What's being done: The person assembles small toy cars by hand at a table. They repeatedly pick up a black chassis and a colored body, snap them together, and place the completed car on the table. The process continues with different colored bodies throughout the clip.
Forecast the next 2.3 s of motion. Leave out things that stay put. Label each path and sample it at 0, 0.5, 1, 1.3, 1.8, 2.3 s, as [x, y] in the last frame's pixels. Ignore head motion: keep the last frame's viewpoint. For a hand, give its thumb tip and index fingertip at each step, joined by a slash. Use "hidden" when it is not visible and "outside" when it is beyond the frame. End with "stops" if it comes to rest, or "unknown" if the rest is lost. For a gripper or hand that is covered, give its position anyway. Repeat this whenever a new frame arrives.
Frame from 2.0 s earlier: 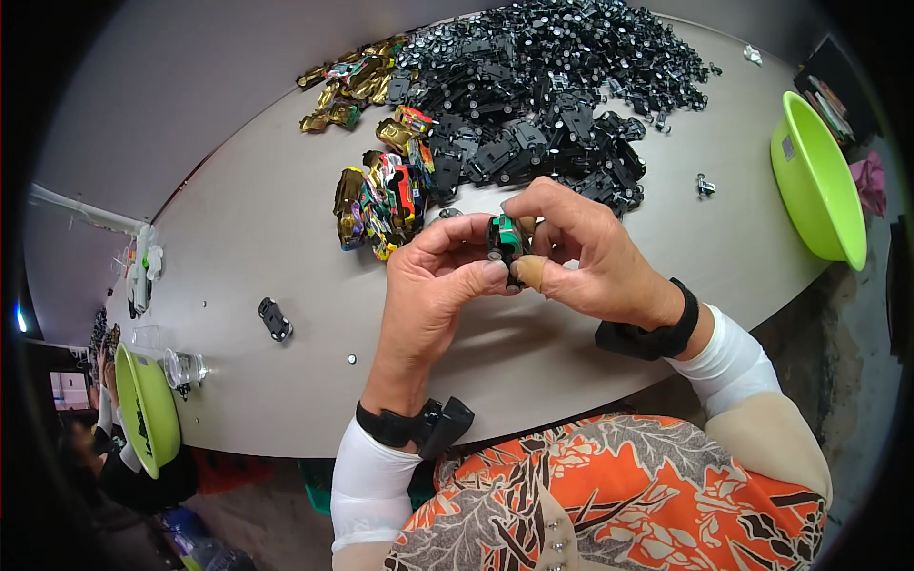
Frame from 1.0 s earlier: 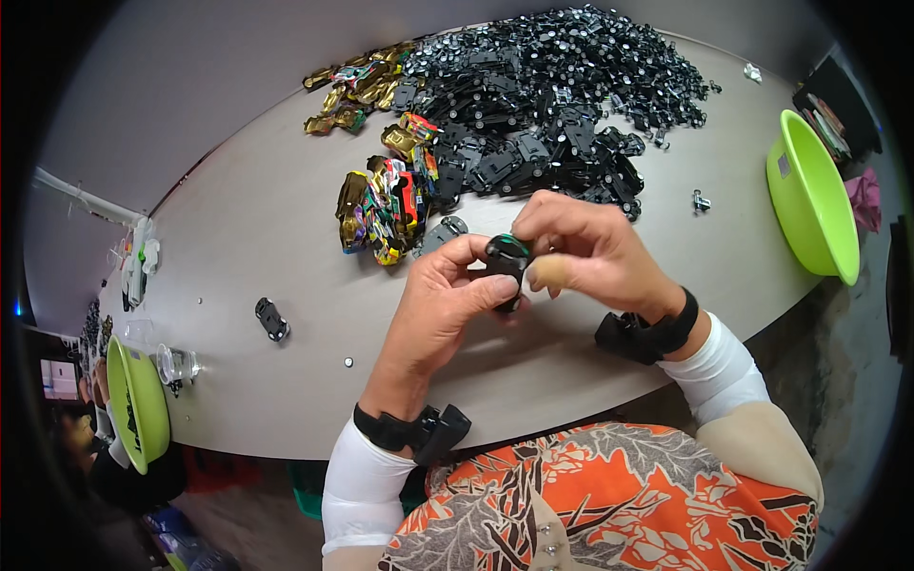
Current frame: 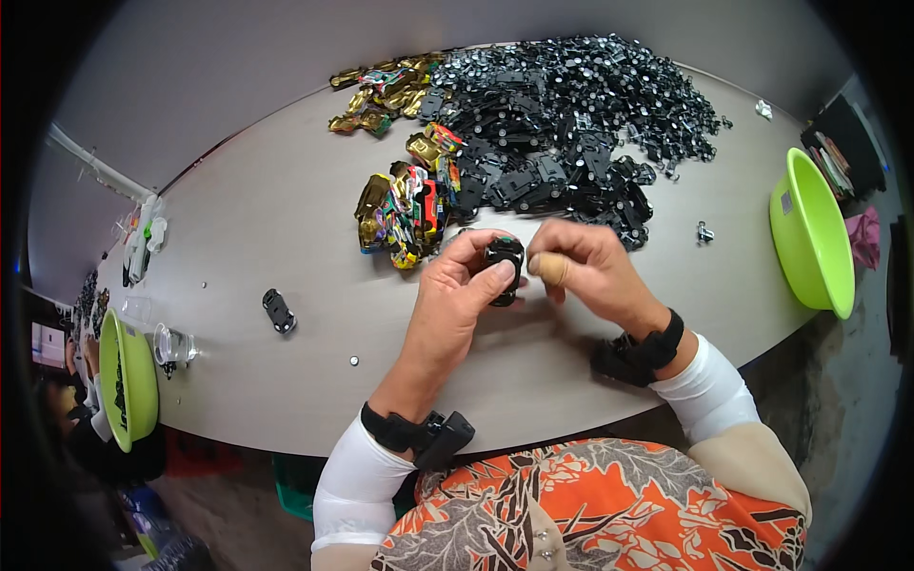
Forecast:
green toy car with black chassis: [504, 268] [516, 289] [430, 309] [302, 297] stops
black toy car chassis: [478, 236] [478, 236] [478, 236] [455, 276] [468, 284] [468, 284]
left hand: [511, 263]/[514, 238] [524, 302]/[525, 286] [431, 323]/[433, 304] [306, 295]/[299, 272] [436, 224]/[423, 208] [455, 216]/[444, 194]
right hand: [534, 261]/[532, 269] [539, 282]/[539, 280] [489, 303]/[487, 290] [484, 277]/[465, 265] [511, 254]/[500, 243] [518, 230]/[507, 214]

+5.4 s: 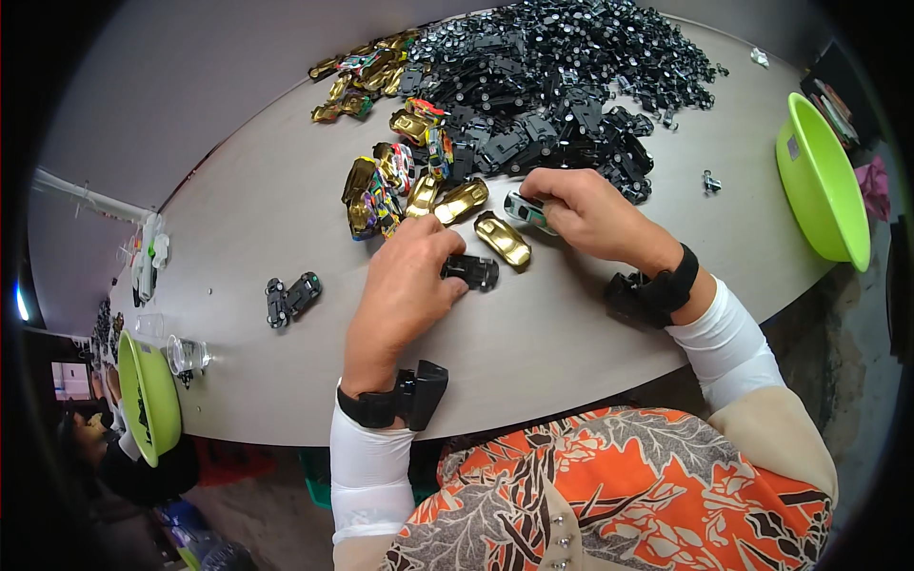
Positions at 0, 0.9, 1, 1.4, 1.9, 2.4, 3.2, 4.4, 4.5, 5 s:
black toy car chassis: [470, 271] [490, 241] [496, 247] [471, 216] [484, 224] [493, 234] [491, 237] [485, 232] [492, 241] [475, 293]
white and green car body: [528, 213] [503, 215] [504, 217] [522, 202] [514, 208] [504, 224] [498, 218] [492, 221] [502, 230] [482, 284]
left hand: [451, 284]/[449, 252] [479, 227]/[481, 206] [486, 237]/[481, 213] [469, 220]/[463, 176] [482, 234]/[477, 186] [490, 241]/[490, 199] [505, 251]/[498, 209] [500, 239]/[501, 216] [509, 250]/[513, 228] [484, 306]/[487, 285]
right hand: [550, 206]/[531, 199] [514, 243]/[509, 220] [512, 242]/[508, 222] [523, 216]/[515, 166] [516, 237]/[511, 187] [509, 246]/[503, 212] [521, 229]/[512, 218] [529, 217]/[529, 213] [524, 230]/[525, 223] [504, 284]/[502, 271]

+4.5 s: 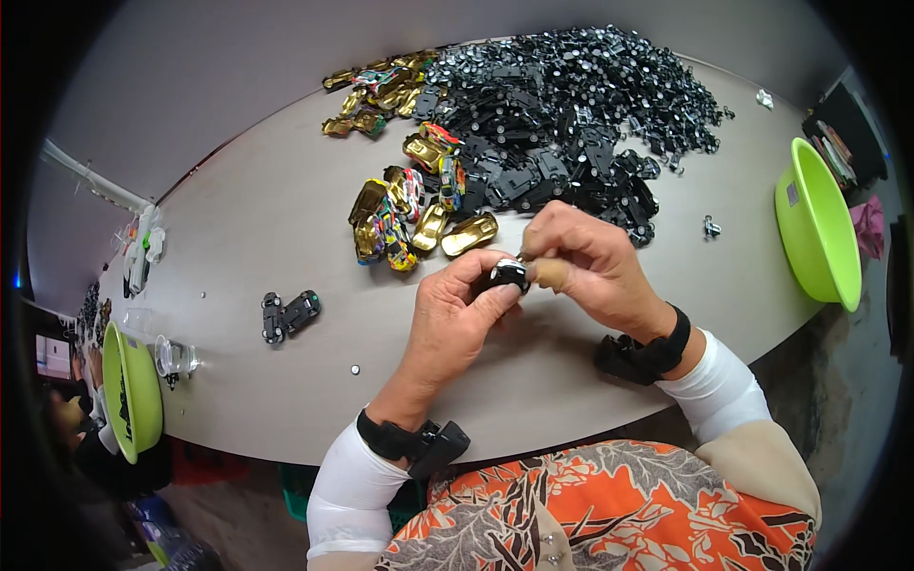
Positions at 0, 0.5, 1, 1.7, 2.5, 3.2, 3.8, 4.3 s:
black toy car chassis: [503, 281] [478, 328] [389, 341] [286, 352] stops
white and green car body: [510, 268] [485, 318] hidden hidden hidden hidden hidden hidden
red and yellow car body with gold inside: [523, 299] [523, 299] [509, 290] [543, 265] [525, 280] [528, 275] [502, 293] [551, 267]
black toy car chassis: hidden hidden hidden hidden [484, 284] [484, 263] [491, 274] [483, 263]
left hand: [514, 287]/[520, 266] [485, 340]/[489, 320] [346, 266]/[335, 233] [473, 204]/[477, 188] [470, 257]/[483, 253] [493, 273]/[474, 219] [497, 288]/[498, 230] [479, 271]/[475, 216]
right hand: [532, 270]/[534, 264] [506, 320]/[506, 307] [535, 287]/[521, 274] [540, 270]/[531, 251] [551, 279]/[510, 227] [539, 270]/[529, 215] [530, 279]/[509, 267] [539, 268]/[540, 224]

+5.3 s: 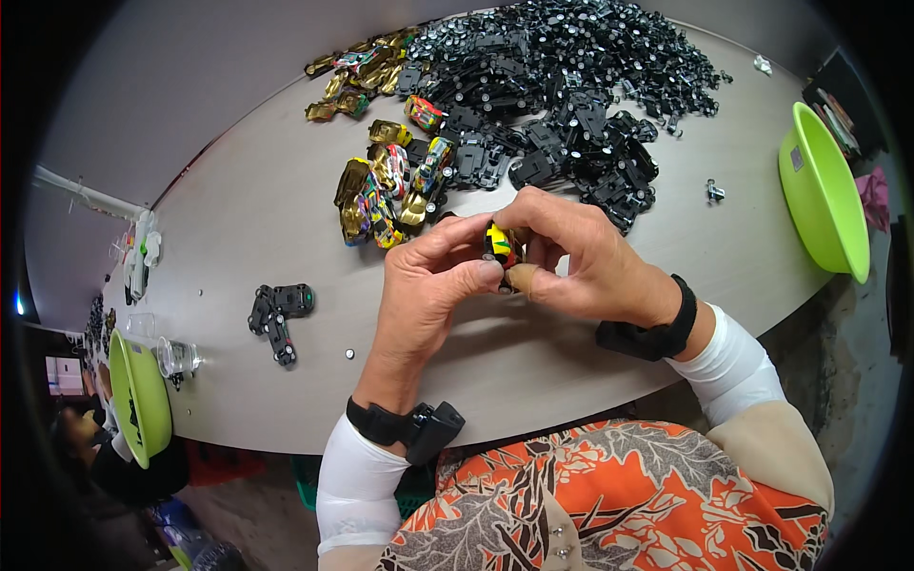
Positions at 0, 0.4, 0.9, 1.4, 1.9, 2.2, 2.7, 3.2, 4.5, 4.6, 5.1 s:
red and yellow car body with gold inside: [501, 246] [504, 234] [497, 253] [475, 237] [497, 249] [483, 291] [287, 288] [306, 341] stops
black toy car chassis: [494, 257] [498, 249] [486, 267] [471, 252] [495, 263] [495, 288] [281, 297] [296, 339] stops
blue car body with gold inside: [449, 223] [449, 223] [449, 223] [449, 223] [449, 223] [449, 223] [453, 242] [465, 214] [525, 214] [522, 218] [514, 226]
black toy car chassis: hidden hidden hidden hidden hidden [533, 171] [533, 171] [522, 176] [498, 283] [506, 282] [470, 237]
left hand: [497, 267]/[494, 213] [502, 257]/[502, 210] [506, 277]/[494, 254] [486, 247]/[462, 214] [506, 266]/[508, 247] [500, 302]/[497, 292] [285, 292]/[278, 275] [464, 242]/[450, 229] [492, 293]/[493, 234] [492, 304]/[509, 255] [471, 243]/[476, 196]
right hand: [518, 270]/[505, 238] [511, 257]/[507, 229] [521, 252]/[512, 248] [513, 249]/[508, 240] [519, 250]/[518, 249] [509, 285]/[504, 277] [484, 267]/[483, 250] [548, 185]/[531, 175] [524, 214]/[516, 186] stops

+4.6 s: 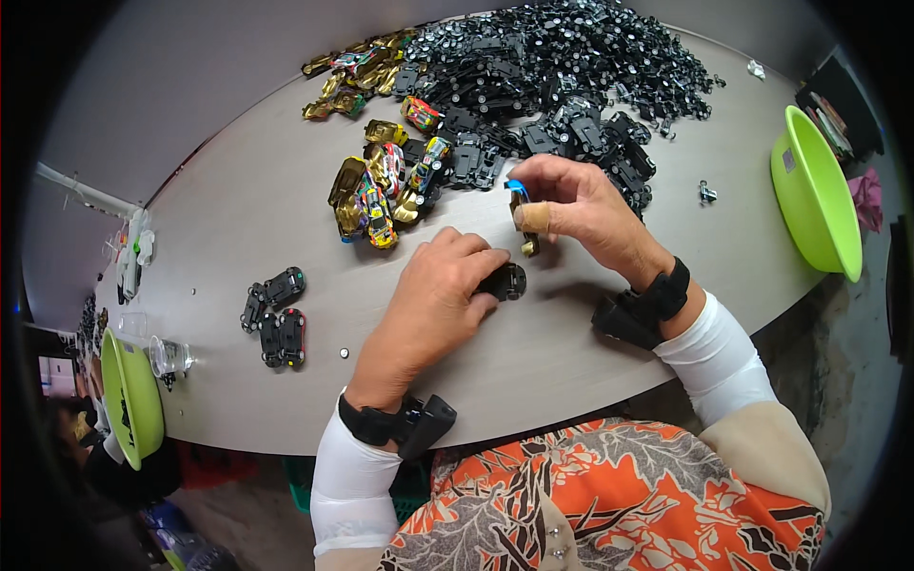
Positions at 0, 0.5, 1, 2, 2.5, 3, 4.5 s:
blue car body with gold inside: [521, 216] [513, 222] [513, 222] [498, 229] [487, 244] [462, 228] hidden
black toy car chassis: [503, 281] [468, 235] [476, 234] [495, 251] [483, 259] [471, 241] hidden
left hand: [488, 303]/[505, 254] [469, 240]/[474, 195] [474, 241]/[475, 193] [489, 251]/[490, 204] [499, 261]/[501, 247] [479, 245]/[462, 208] [284, 272]/[261, 239]
right hand: [520, 217]/[509, 187] [528, 217]/[508, 182] [517, 244]/[508, 194] [513, 259]/[500, 224] [522, 251]/[517, 245] [511, 239]/[509, 234] [501, 215]/[483, 188]

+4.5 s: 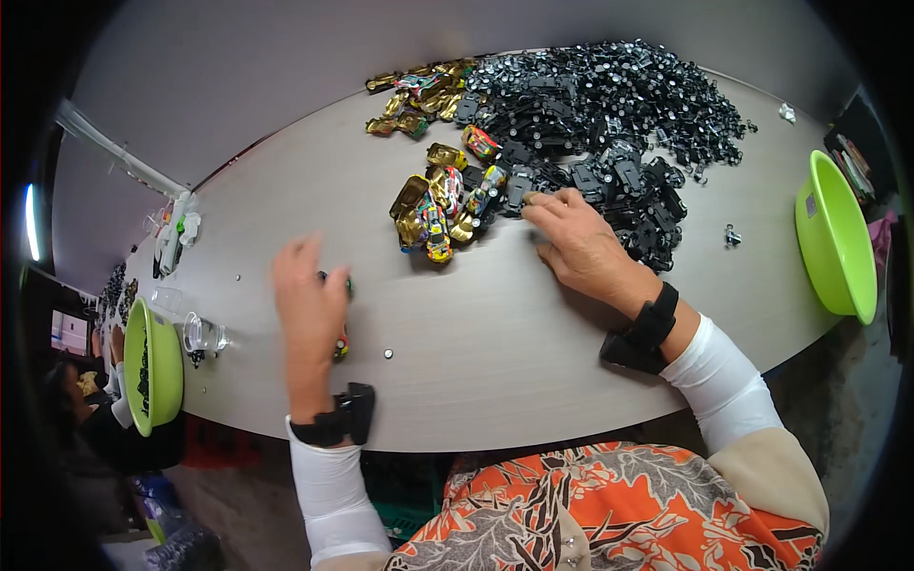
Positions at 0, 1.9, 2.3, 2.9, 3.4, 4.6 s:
blue and yellow car body with gold inside: hidden [510, 263] [543, 299] [550, 282] [547, 255] [570, 243]
black toy car chassis: hidden [505, 230] [505, 230] [507, 223] [527, 272] [525, 244]
left hand: [338, 271]/[320, 237] [493, 278]/[499, 255] [524, 319]/[536, 309] [492, 247]/[483, 234] [513, 251]/[529, 251] [520, 243]/[524, 215]
right hand: [545, 243]/[532, 217] [530, 282]/[525, 256] [553, 268]/[540, 284] [575, 284]/[570, 277] [571, 273]/[565, 252] [567, 255]/[571, 212]

